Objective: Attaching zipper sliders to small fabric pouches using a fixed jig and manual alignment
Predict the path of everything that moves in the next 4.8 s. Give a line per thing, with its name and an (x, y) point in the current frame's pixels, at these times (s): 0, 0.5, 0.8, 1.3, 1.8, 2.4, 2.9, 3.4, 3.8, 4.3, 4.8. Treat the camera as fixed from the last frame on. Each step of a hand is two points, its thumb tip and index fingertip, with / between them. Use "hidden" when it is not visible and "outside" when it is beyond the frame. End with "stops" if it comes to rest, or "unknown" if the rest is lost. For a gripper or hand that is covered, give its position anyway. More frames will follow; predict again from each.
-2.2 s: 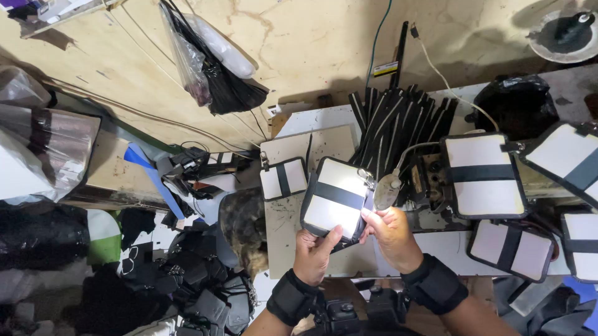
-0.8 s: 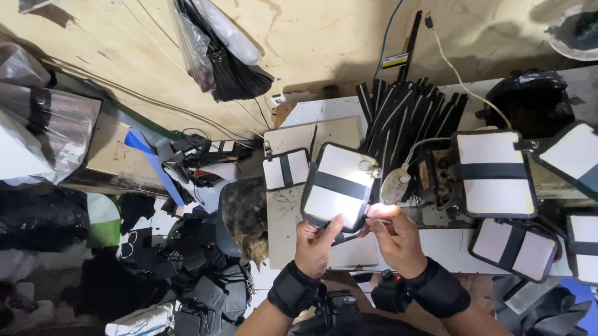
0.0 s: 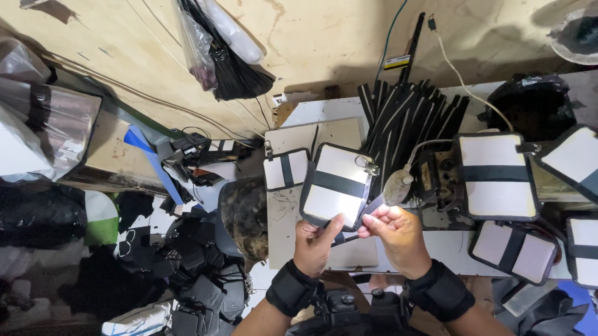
left hand: (342, 217)/(345, 205) (345, 220)/(350, 215) (345, 221)/(350, 212) (347, 221)/(350, 208) (348, 219)/(352, 217) (349, 221)/(350, 207) stops
right hand: (365, 219)/(366, 219) (369, 214)/(365, 221) (369, 214)/(365, 221) (370, 211)/(370, 221) (374, 211)/(372, 221) (372, 210)/(371, 220) (365, 219)/(366, 228) (366, 226)/(367, 228) (365, 226)/(367, 228) (364, 226)/(362, 226) (369, 227)/(370, 230)

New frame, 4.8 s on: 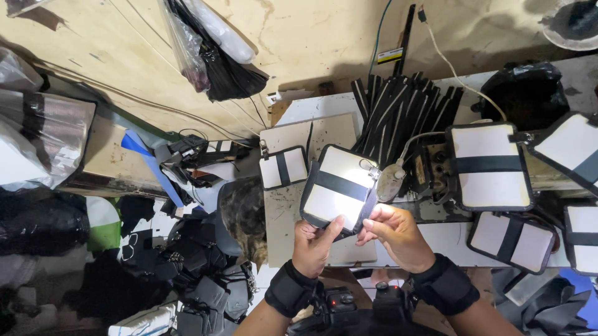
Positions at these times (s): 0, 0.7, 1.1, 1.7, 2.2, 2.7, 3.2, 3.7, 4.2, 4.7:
left hand: (342, 218)/(345, 207) (342, 217)/(346, 218) (344, 218)/(349, 217) (342, 219)/(346, 213) (343, 220)/(347, 213) (343, 219)/(347, 212) (346, 220)/(350, 218) (346, 226)/(350, 213) (345, 222)/(350, 222) (344, 219)/(346, 226)
right hand: (364, 224)/(365, 227) (366, 224)/(362, 229) (361, 226)/(351, 219) (363, 221)/(364, 225) (362, 228)/(361, 230) (363, 226)/(364, 230) (361, 224)/(362, 227) (362, 220)/(367, 231) (361, 222)/(351, 208) (361, 229)/(354, 219)

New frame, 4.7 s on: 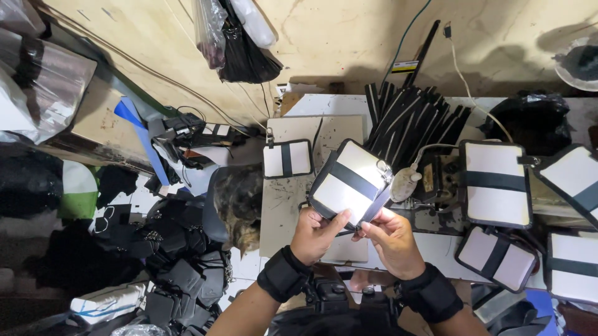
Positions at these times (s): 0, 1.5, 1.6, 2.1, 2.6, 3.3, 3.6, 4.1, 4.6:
white and black zippered pouch panel with elastic band and metal clasp: (350, 184) (380, 173) (381, 172) (381, 172) (380, 176) (382, 180) (383, 179) (382, 181) (375, 184)
left hand: (349, 213)/(350, 220) (367, 214)/(363, 192) (367, 215)/(363, 192) (367, 215)/(365, 197) (360, 215)/(358, 211) (359, 216)/(354, 216) (359, 215)/(358, 212) (356, 216)/(352, 212) (348, 202)/(346, 197)
right hand: (362, 225)/(355, 215) (371, 207)/(369, 207) (372, 207)/(369, 207) (370, 208)/(367, 207) (370, 212)/(363, 223) (368, 220)/(365, 227) (365, 218)/(365, 233) (366, 218)/(363, 225) (360, 219)/(361, 224)

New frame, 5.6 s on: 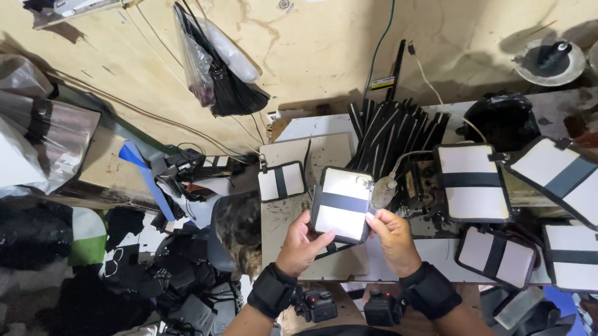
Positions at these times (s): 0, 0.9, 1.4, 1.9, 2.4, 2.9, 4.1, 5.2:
white and black zippered pouch panel with elastic band and metal clasp: (343, 204) (337, 231) (340, 235) (341, 241) (338, 237) (338, 230) (309, 225) (344, 221)
left hand: (336, 231)/(333, 207) (322, 231)/(326, 222) (318, 226)/(327, 220) (320, 224)/(327, 221) (318, 222)/(325, 219) (316, 221)/(324, 214) (285, 231)/(292, 228) (332, 230)/(338, 226)
right hand: (368, 217)/(373, 232) (382, 204)/(368, 199) (371, 209)/(377, 221) (371, 215)/(375, 190) (367, 217)/(369, 208) (374, 215)/(368, 198) (336, 218)/(328, 211) (354, 214)/(352, 218)

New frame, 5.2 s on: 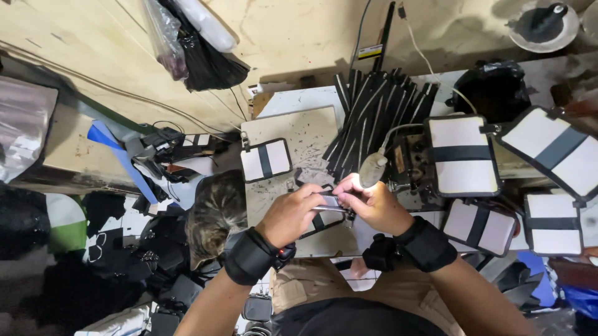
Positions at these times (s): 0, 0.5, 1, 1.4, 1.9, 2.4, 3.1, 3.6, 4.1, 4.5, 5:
white and black zippered pouch panel with elastic band and metal clasp: (327, 201) (317, 204) (318, 206) (317, 210) (315, 212) (314, 211) (313, 201) (312, 201) (315, 202) stops
left hand: (315, 211)/(322, 206) (296, 217)/(299, 213) (293, 220)/(296, 218) (295, 221)/(297, 219) (298, 219)/(293, 221) (302, 216)/(296, 220) (298, 214)/(298, 217) (301, 213)/(301, 216) (295, 210)/(300, 215) stops
right hand: (338, 194)/(336, 199) (341, 191)/(336, 194) (332, 205)/(330, 198) (331, 206)/(332, 197) (338, 201)/(328, 188) (330, 200)/(325, 194) (337, 189)/(326, 181) (335, 194)/(323, 182) (340, 194)/(328, 185) (335, 198)/(327, 188) (333, 200)/(329, 189)

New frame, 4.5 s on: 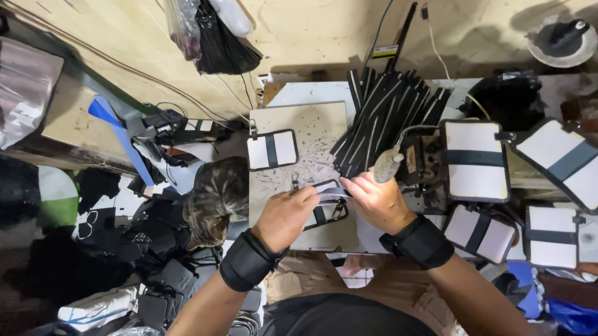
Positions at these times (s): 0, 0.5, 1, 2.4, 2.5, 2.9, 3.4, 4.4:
white and black zippered pouch panel with elastic band and metal clasp: (327, 193) (328, 194) (329, 193) (328, 226) (328, 226) (327, 201) (324, 195) (335, 208)
left hand: (304, 205)/(310, 206) (305, 204)/(311, 208) (313, 207)/(314, 210) (324, 213)/(327, 205) (326, 212)/(328, 205) (316, 207)/(327, 207) (309, 206)/(322, 205) (319, 209)/(327, 209)
right hand: (348, 191)/(340, 181) (345, 194)/(342, 182) (356, 190)/(345, 171) (359, 186)/(353, 185) (361, 187)/(353, 187) (367, 190)/(363, 185) (361, 203)/(356, 198) (354, 209)/(352, 210)

